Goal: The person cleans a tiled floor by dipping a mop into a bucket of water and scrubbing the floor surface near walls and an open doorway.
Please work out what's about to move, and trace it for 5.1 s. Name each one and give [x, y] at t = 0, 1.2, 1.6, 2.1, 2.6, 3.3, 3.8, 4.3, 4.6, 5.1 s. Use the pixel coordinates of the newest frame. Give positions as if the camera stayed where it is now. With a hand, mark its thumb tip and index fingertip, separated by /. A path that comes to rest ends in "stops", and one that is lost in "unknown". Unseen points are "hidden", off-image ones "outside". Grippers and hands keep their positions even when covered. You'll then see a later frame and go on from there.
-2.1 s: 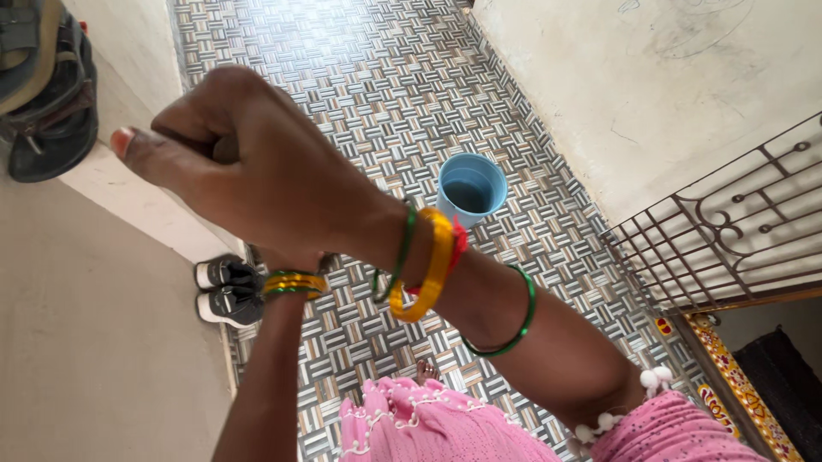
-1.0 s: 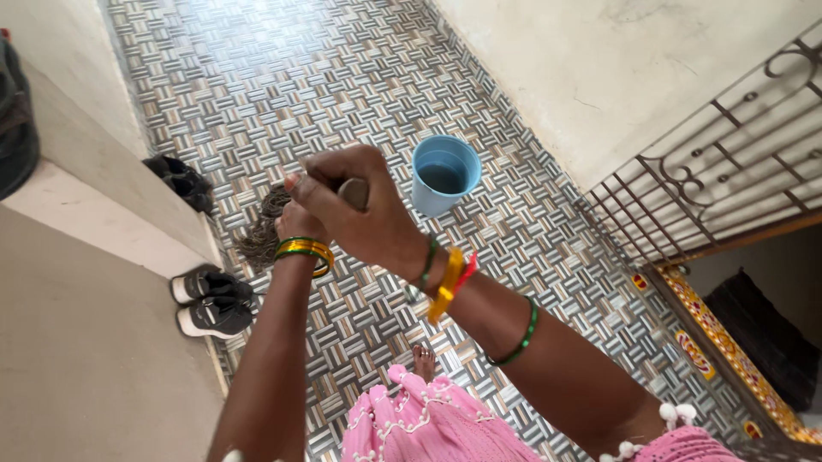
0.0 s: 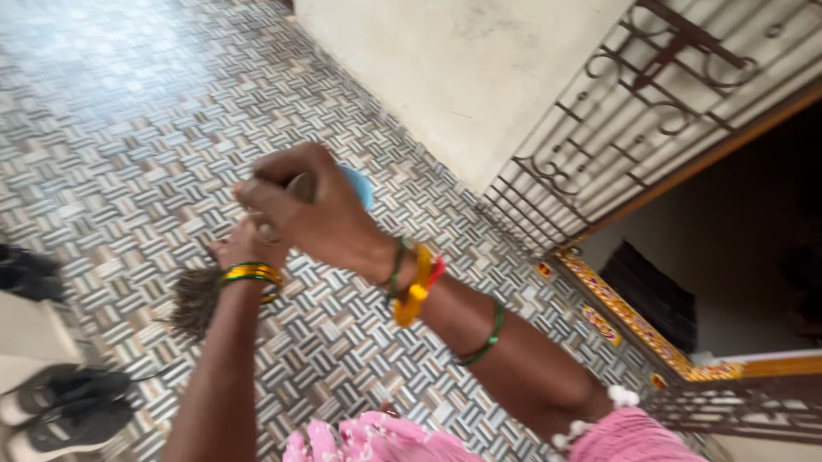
string mop with wooden handle: [263, 231] [266, 223] [322, 222] [323, 243] [297, 242] [327, 247] [294, 229] [320, 264] [305, 256] [259, 253]
left hand: [293, 223]/[269, 209] [259, 200]/[285, 196] [351, 242]/[340, 216] [347, 247]/[334, 238] [311, 253]/[304, 253] [349, 250]/[346, 240] [307, 258]/[304, 239] [339, 262]/[330, 256] [333, 254]/[324, 247] [284, 290]/[282, 258]
right hand: [239, 191]/[247, 206] [245, 212]/[266, 235] [303, 189]/[346, 225] [335, 212]/[351, 240] [256, 296]/[270, 301] [331, 224]/[363, 265] [306, 247]/[310, 248] [342, 240]/[344, 257] [317, 217]/[321, 249] [275, 311]/[282, 302]

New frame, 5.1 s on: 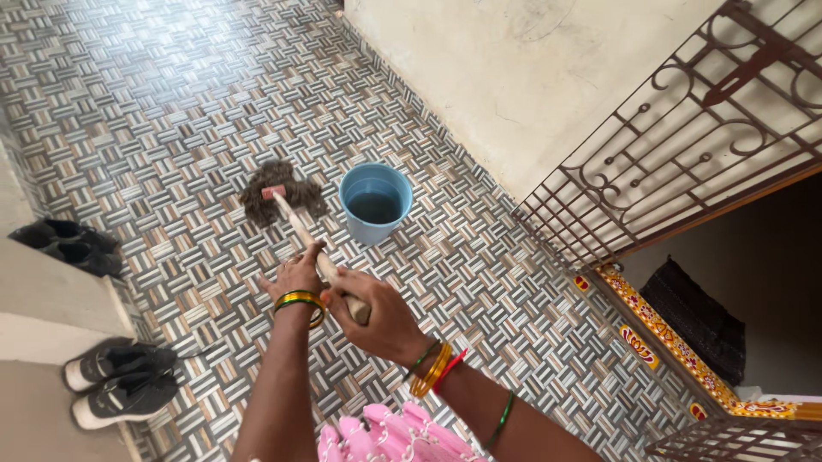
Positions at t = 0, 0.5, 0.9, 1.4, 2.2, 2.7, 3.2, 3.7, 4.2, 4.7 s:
string mop with wooden handle: [306, 241] [314, 262] [318, 267] [273, 265] [294, 292] [223, 306] [298, 307] [362, 245] [383, 153] [453, 108]
left hand: [324, 278]/[323, 247] [374, 274]/[351, 268] [365, 251]/[346, 260] [318, 288]/[314, 280] [318, 250]/[312, 269] [277, 292]/[272, 305] [363, 277]/[347, 294] [395, 225]/[388, 240] [412, 153]/[404, 166] [478, 131]/[470, 140]
right hand: [326, 301]/[331, 292] [356, 339]/[371, 321] [356, 304]/[357, 299] [319, 344]/[330, 334] [351, 303]/[345, 297] [303, 379]/[315, 364] [407, 362]/[430, 344] [450, 269]/[494, 263] [454, 148]/[476, 165] [503, 92]/[526, 113]

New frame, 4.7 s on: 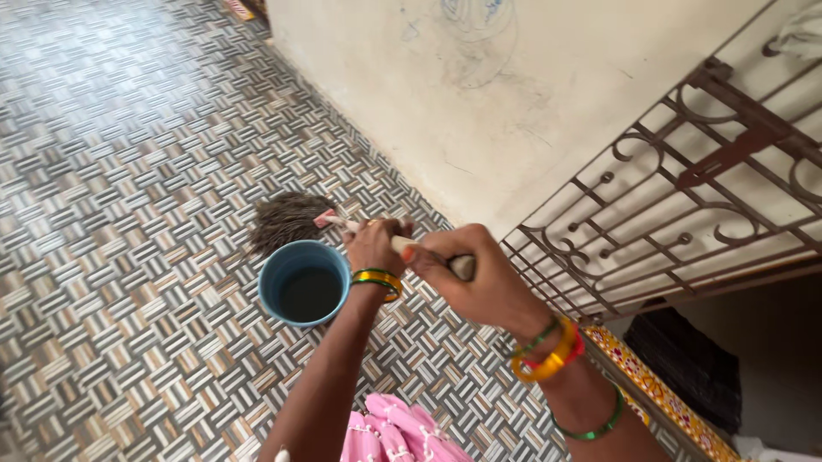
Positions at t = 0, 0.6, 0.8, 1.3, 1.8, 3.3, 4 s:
string mop with wooden handle: [362, 231] [399, 233] [393, 229] [481, 286] [494, 282] [474, 297] [522, 382]
left hand: [410, 230]/[403, 238] [440, 251]/[429, 255] [414, 270]/[402, 249] [510, 299]/[497, 293] [509, 282]/[493, 287] [492, 340]/[477, 325] [549, 353]/[539, 342]
right hand: [404, 257]/[440, 278] [447, 283]/[443, 294] [406, 295]/[422, 313] [580, 310]/[569, 344] [581, 322]/[570, 351] [485, 374]/[497, 389] [587, 388]/[567, 420]

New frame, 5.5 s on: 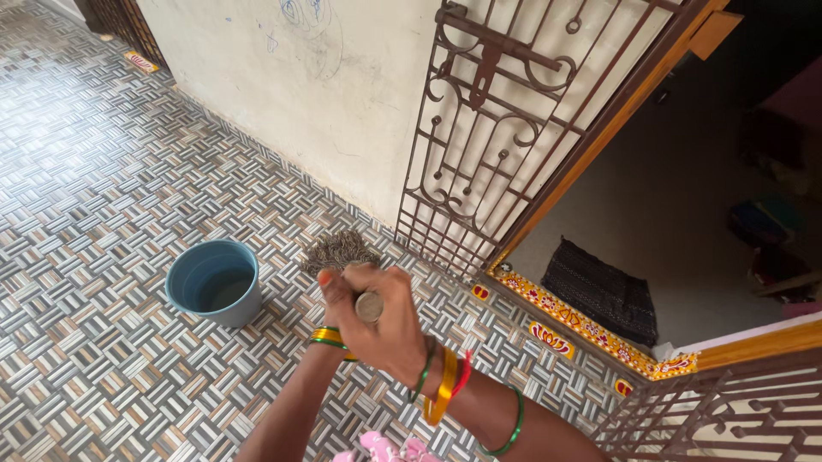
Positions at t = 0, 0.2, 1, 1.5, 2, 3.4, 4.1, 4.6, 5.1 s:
string mop with wooden handle: [352, 273] [363, 270] [361, 267] [377, 286] [384, 289] [407, 304] [326, 313] [297, 299] [340, 316]
left hand: [335, 268]/[364, 276] [359, 296]/[366, 290] [328, 238]/[363, 247] [340, 280]/[369, 292] [386, 321]/[384, 312] [435, 303]/[434, 297] [353, 281]/[353, 290] [345, 285]/[331, 299] [392, 284]/[391, 284]
right hand: [326, 281]/[347, 313] [310, 314]/[328, 327] [320, 257]/[339, 285] [307, 309]/[341, 331] [327, 347]/[333, 352] [449, 308]/[454, 318] [349, 328]/[359, 330] [314, 341]/[330, 341] [369, 290]/[389, 318]

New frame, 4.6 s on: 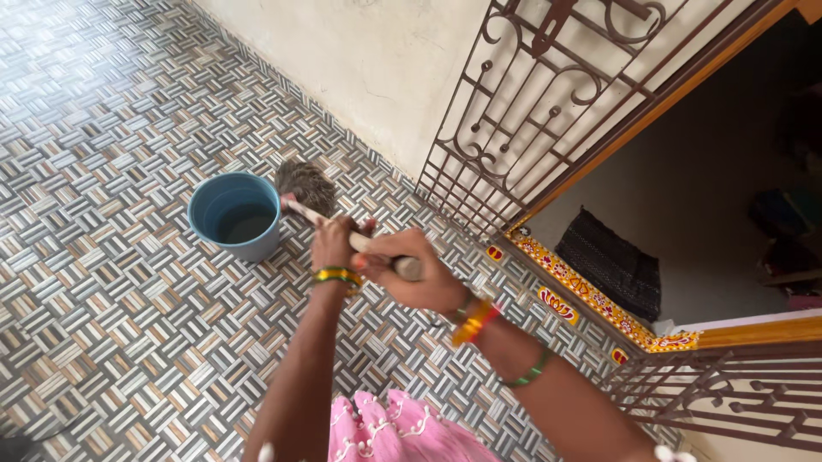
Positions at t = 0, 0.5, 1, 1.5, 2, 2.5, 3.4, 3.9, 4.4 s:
string mop with wooden handle: [334, 228] [389, 244] [355, 221] [358, 252] [211, 303] outside outside outside outside
left hand: [375, 223]/[359, 236] [432, 223]/[429, 224] [394, 214]/[388, 213] [383, 247]/[380, 243] [270, 289]/[246, 283] [113, 380]/[106, 367] [112, 426]/[148, 436] [39, 399]/[63, 399] outside
right hand: [360, 267]/[376, 269] [456, 208]/[467, 242] [372, 204]/[382, 217] [329, 213]/[361, 251] [16, 286]/[155, 323] outside outside outside outside

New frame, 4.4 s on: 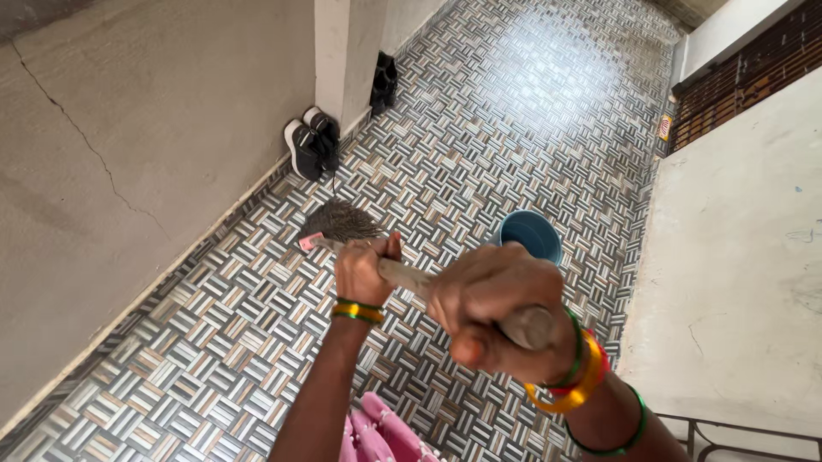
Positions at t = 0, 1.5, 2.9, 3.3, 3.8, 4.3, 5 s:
string mop with wooden handle: [385, 267] [328, 284] [95, 375] [115, 347] [260, 282] [291, 306] [345, 383]
left hand: [396, 234]/[389, 261] [341, 233]/[350, 263] [132, 314]/[152, 328] [155, 284]/[169, 281] [302, 231]/[307, 249] [340, 250]/[330, 277] [377, 315]/[376, 342]
right hand: [465, 354]/[505, 337] [510, 250]/[496, 300] [142, 286]/[198, 303] [148, 278]/[120, 293] [316, 237]/[320, 269] [392, 300]/[402, 345] outside

